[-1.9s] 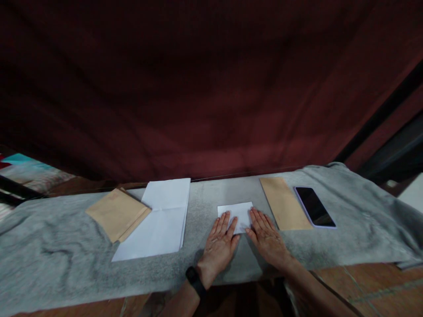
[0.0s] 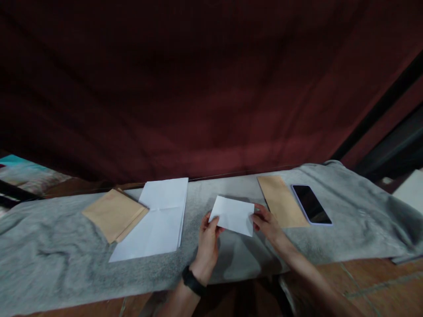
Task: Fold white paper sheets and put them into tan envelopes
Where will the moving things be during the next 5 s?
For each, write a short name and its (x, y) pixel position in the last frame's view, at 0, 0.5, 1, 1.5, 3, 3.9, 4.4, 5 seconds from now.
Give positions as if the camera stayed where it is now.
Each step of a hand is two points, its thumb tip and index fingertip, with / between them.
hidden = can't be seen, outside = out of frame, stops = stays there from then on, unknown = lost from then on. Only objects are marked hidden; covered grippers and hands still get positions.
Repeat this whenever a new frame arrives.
left hand: (220, 217)/(218, 213) (216, 230)/(217, 217) (217, 227)/(219, 220) (234, 237)/(233, 218) (232, 240)/(224, 220) (236, 240)/(224, 219) (236, 240)/(225, 219) (242, 231)/(237, 214)

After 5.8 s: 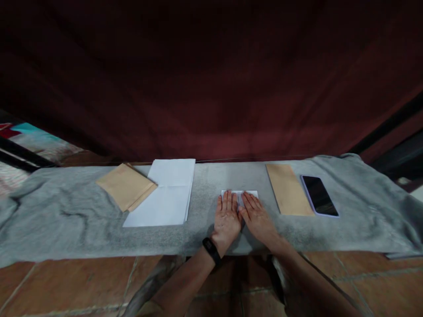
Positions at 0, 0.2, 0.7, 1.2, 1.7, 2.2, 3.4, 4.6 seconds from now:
left hand: (238, 211)/(235, 195) (238, 211)/(235, 195) (240, 211)/(235, 196) (239, 211)/(234, 195) (234, 209)/(227, 194) (233, 210)/(228, 194) (234, 211)/(225, 195) (233, 212)/(224, 195)
right hand: (242, 209)/(242, 197) (243, 210)/(241, 197) (244, 210)/(244, 196) (247, 209)/(248, 194) (250, 208)/(253, 193) (241, 211)/(243, 194) (253, 211)/(255, 195) (245, 219)/(248, 201)

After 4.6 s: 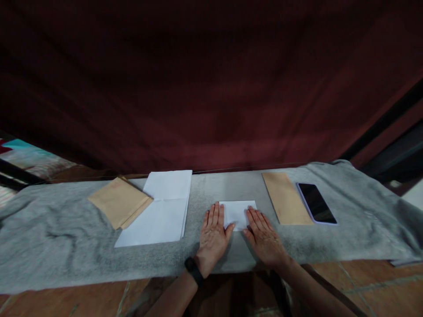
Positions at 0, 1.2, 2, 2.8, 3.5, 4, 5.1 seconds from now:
left hand: (232, 225)/(222, 207) (231, 227)/(230, 210) (235, 219)/(238, 202) (232, 220)/(224, 204) (232, 232)/(237, 221) (226, 208)/(228, 209) (236, 222)/(235, 208)
right hand: (245, 231)/(247, 212) (250, 230)/(252, 210) (238, 219)/(237, 205) (250, 220)/(253, 204) (253, 219)/(254, 205) (255, 213)/(248, 206) (255, 213)/(257, 210)

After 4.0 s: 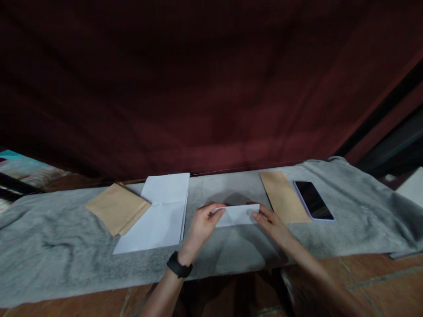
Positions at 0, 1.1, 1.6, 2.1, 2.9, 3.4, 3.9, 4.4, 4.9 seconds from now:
left hand: (223, 210)/(226, 210) (234, 223)/(233, 209) (237, 227)/(235, 210) (231, 226)/(228, 209) (232, 226)/(224, 209) (234, 228)/(231, 210) (232, 228)/(233, 210) (228, 226)/(225, 208) (228, 225)/(223, 209)
right hand: (253, 213)/(246, 207) (254, 213)/(255, 209) (250, 213)/(250, 206) (240, 225)/(240, 208) (244, 224)/(247, 205) (245, 223)/(248, 206) (235, 225)/(233, 209) (242, 224)/(244, 207) (248, 224)/(252, 205)

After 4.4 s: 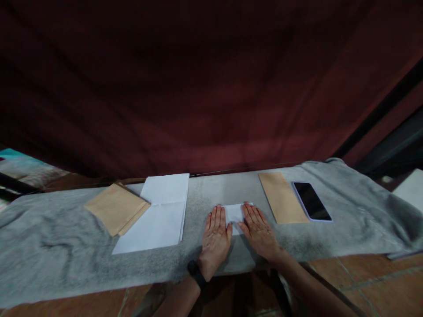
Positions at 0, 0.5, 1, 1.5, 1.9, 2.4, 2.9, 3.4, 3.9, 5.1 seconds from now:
right hand: (241, 225)/(243, 207) (247, 224)/(251, 206) (234, 230)/(236, 210) (240, 228)/(244, 209) (242, 228)/(246, 209) (245, 226)/(245, 210) (235, 226)/(235, 210) (243, 223)/(247, 206) (247, 224)/(251, 205) (238, 231)/(238, 212)

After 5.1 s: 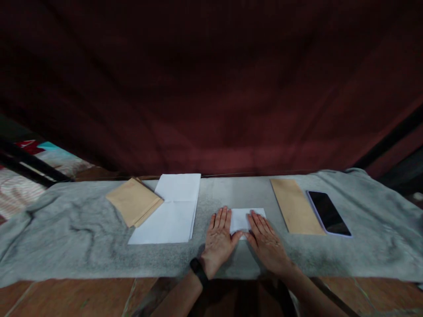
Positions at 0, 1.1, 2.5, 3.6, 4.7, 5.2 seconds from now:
folded white paper sheet: (246, 224) (246, 225) (258, 214) (259, 228) (254, 210) (259, 216)
tan envelope: (133, 202) (149, 205) (226, 230) (220, 226) (205, 220) (210, 219)
left hand: (240, 232)/(231, 212) (174, 214)/(179, 210) (232, 247)/(237, 211) (229, 247)/(230, 207) (214, 235)/(214, 200) (217, 236)/(220, 200)
right hand: (247, 235)/(249, 216) (249, 235)/(250, 217) (253, 223)/(253, 222) (258, 216)/(256, 218) (271, 207)/(275, 210) (271, 213)/(274, 218)

